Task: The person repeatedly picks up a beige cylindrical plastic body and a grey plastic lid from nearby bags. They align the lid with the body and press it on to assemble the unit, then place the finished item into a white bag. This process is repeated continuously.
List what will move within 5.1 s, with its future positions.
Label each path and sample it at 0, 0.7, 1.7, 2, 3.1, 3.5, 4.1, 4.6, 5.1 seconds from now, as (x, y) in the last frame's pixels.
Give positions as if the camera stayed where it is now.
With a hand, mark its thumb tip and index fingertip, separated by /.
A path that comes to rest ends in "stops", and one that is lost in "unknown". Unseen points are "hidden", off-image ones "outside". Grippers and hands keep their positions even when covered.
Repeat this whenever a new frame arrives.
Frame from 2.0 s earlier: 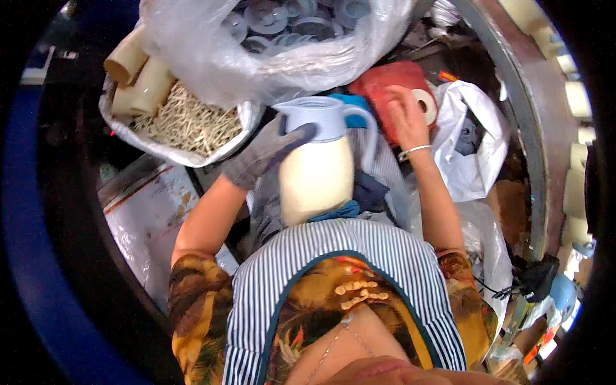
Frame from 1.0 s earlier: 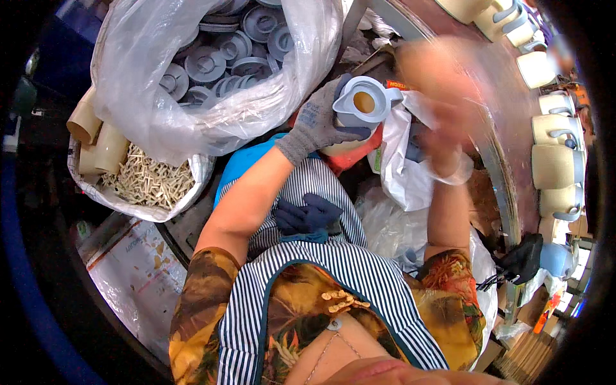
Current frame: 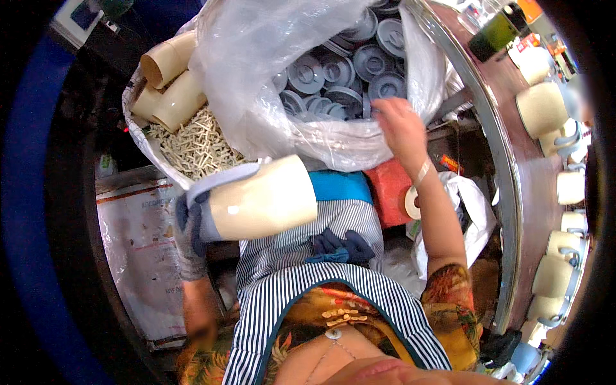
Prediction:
beige jug with grey spout and handle: (255, 200) (269, 204) (297, 279) (316, 281) (302, 272) (470, 231) (559, 184) (555, 199) (555, 199)
round grey base lid: hidden (371, 194) (368, 246) (388, 248) (519, 223) (545, 214) hidden hidden hidden
beige plastic jug body: hidden hidden hidden hidden (163, 241) (163, 241) (172, 221) (293, 233) (305, 230)
thin beige plastic sprue: hidden hidden hidden hidden hidden hidden hidden (288, 227) (304, 218)
left hand: (196, 205)/(197, 191) (212, 201)/(210, 188) (224, 206)/(247, 206) (232, 196)/(255, 198) (248, 261)/(246, 221) (224, 202)/(196, 159) (164, 219)/(154, 219) (282, 261)/(293, 244) (313, 254)/(309, 240)
right hand: (380, 118)/(378, 107) (386, 189)/(383, 178) (361, 267)/(364, 230) (374, 269)/(383, 232) (358, 221)/(355, 204) (476, 229)/(477, 219) (540, 187)/(546, 178) (301, 259)/(317, 191) (311, 262)/(330, 206)

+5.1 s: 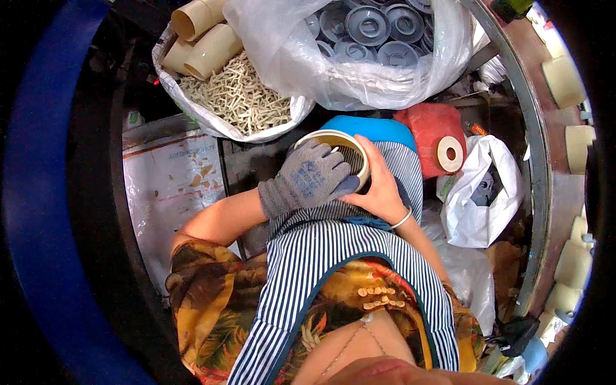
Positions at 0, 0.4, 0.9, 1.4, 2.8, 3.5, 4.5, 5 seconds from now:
cream plastic ring: (449, 154) (449, 154) (449, 154) (449, 154) (449, 154) (449, 154) (452, 151) (579, 183)
beige plastic jug body: (335, 164) (334, 156) (344, 183) (359, 187) (360, 182) (364, 184) (374, 168) (451, 145)
grey spout top with handle: hidden hidden hidden hidden (388, 121) (386, 127) (385, 110) (472, 126)
left hand: (343, 190)/(339, 173) (261, 90)/(255, 67) (322, 122)/(340, 114) (342, 107)/(364, 115) (372, 135)/(375, 118) (383, 127)/(382, 119) (374, 125)/(371, 94) (460, 153)/(467, 99)
right hand: (340, 199)/(361, 138) (338, 196)/(368, 132) (466, 238)/(454, 228) (418, 291)/(422, 283) (414, 118)/(406, 128) (410, 127)/(405, 125) (437, 154)/(450, 147) unknown

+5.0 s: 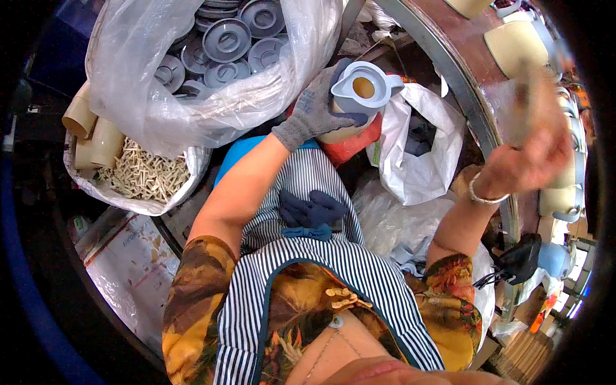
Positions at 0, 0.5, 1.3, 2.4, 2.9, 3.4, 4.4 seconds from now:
cream plastic ring: (525, 101) (424, 131) (355, 123) stops
beige plastic jug body: (346, 123) (352, 126) (202, 175) (227, 210) (234, 222) (233, 190) hidden
grey spout top with handle: (364, 90) (277, 130) (163, 204) (169, 224) (180, 229) (172, 221) hidden
round grey base lid: hidden hidden hidden (293, 185) (296, 208) (300, 166) hidden
left hand: (363, 125)/(346, 64) (395, 83)/(384, 47) (160, 209)/(152, 201) (146, 197)/(163, 190) (161, 198)/(183, 194) (165, 198)/(170, 185) (252, 177)/(252, 153)
right hand: (537, 123)/(551, 111) (429, 122)/(430, 114) (258, 61)/(256, 60) (295, 215)/(276, 165) (299, 236)/(279, 196) (295, 185)/(286, 142) (518, 149)/(515, 138)

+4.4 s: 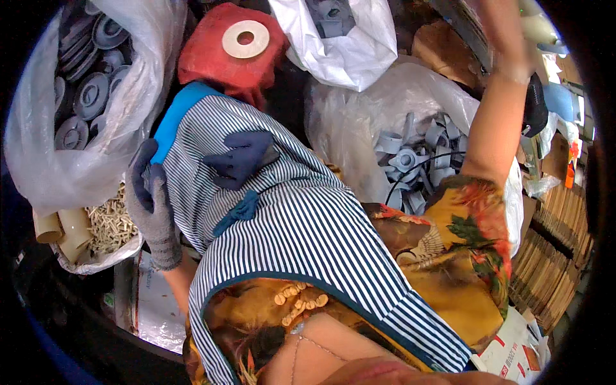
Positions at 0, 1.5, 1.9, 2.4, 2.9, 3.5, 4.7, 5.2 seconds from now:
grey spout top with handle: hidden (158, 107) (245, 17) (258, 11) (260, 13) (252, 14) (166, 71) (166, 71)
beige plastic jug body: hidden hidden hidden hidden hidden hidden (137, 215) (172, 196)
thin beige plastic sprue: hidden hidden hidden hidden hidden hidden (128, 209) (146, 196)
left hand: (157, 166)/(147, 144) (127, 184)/(137, 160) (131, 229)/(135, 208) (126, 242)/(129, 221) (135, 253)/(134, 236) (152, 271)/(152, 267) (174, 234)/(117, 239) (191, 221)/(167, 195)
right hand: outside (185, 105)/(189, 83) (264, 25)/(277, 18) (269, 19)/(280, 4) (268, 24)/(279, 8) (263, 23)/(273, 8) (186, 229)/(122, 168) (218, 189)/(148, 152)

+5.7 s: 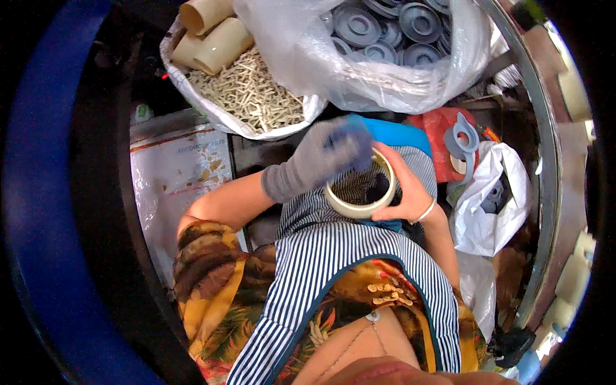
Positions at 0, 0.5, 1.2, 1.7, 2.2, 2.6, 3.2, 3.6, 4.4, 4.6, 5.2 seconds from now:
cream plastic ring: (458, 163) (458, 163) (458, 163) (458, 163) (458, 163) (458, 163) (467, 165) (431, 186) (385, 208) (385, 208) (380, 213)
grey spout top with handle: (463, 141) (463, 141) (444, 123) (397, 126) (392, 131) (392, 131) (448, 87) (494, 120) (477, 134) (481, 137) (478, 134)
beige plastic jug body: (360, 183) (355, 171) (367, 182) (369, 183) (367, 189) (367, 188) (423, 152) (459, 149) (466, 158) stops
left hand: (365, 143)/(364, 151) (312, 105)/(319, 80) (373, 134)/(380, 128) (368, 107)/(395, 125) (388, 131)/(391, 125) (377, 142)/(379, 128) (431, 112)/(416, 61) (481, 141)/(481, 92) (459, 149)/(468, 116) (463, 156)/(470, 122) (453, 148)/(468, 122)
right hand: (374, 222)/(377, 148) (384, 206)/(377, 126) (469, 136)/(463, 140) (424, 124)/(422, 140) (415, 135)/(419, 138) (411, 136)/(417, 140) (464, 161)/(476, 153) (443, 176)/(450, 172) (379, 218)/(379, 214) (374, 220)/(371, 215) (369, 224)/(366, 214)

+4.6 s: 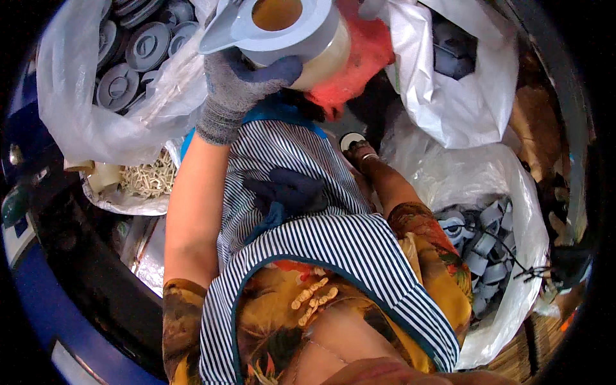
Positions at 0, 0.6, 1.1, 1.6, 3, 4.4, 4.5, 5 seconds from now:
cream plastic ring: (351, 141) (355, 143) (368, 121) (398, 74) (297, 59) stops
grey spout top with handle: (277, 24) (281, 22) (286, 17) (308, 8) (163, 220) (172, 238) (174, 236) (165, 239)
beige plastic jug body: (322, 60) (327, 58) (324, 59) (315, 63) (191, 186) (185, 218) (188, 225) (191, 214)
round grey base lid: hidden hidden hidden hidden (169, 19) (206, 189) (203, 213) (234, 184)
left hand: (299, 68)/(268, 13) (285, 68)/(269, 16) (294, 62)/(260, 3) (327, 58)/outside (154, 224)/(151, 211) (147, 228)/(158, 210) (147, 223)/(159, 207) (136, 225)/(153, 204)
right hand: (351, 157)/(346, 151) (352, 160)/(344, 151) (362, 136)/(360, 111) (386, 80)/(395, 53) (178, 22)/(178, 10) (216, 199)/(183, 160) (221, 230)/(186, 191) (231, 193)/(207, 159)

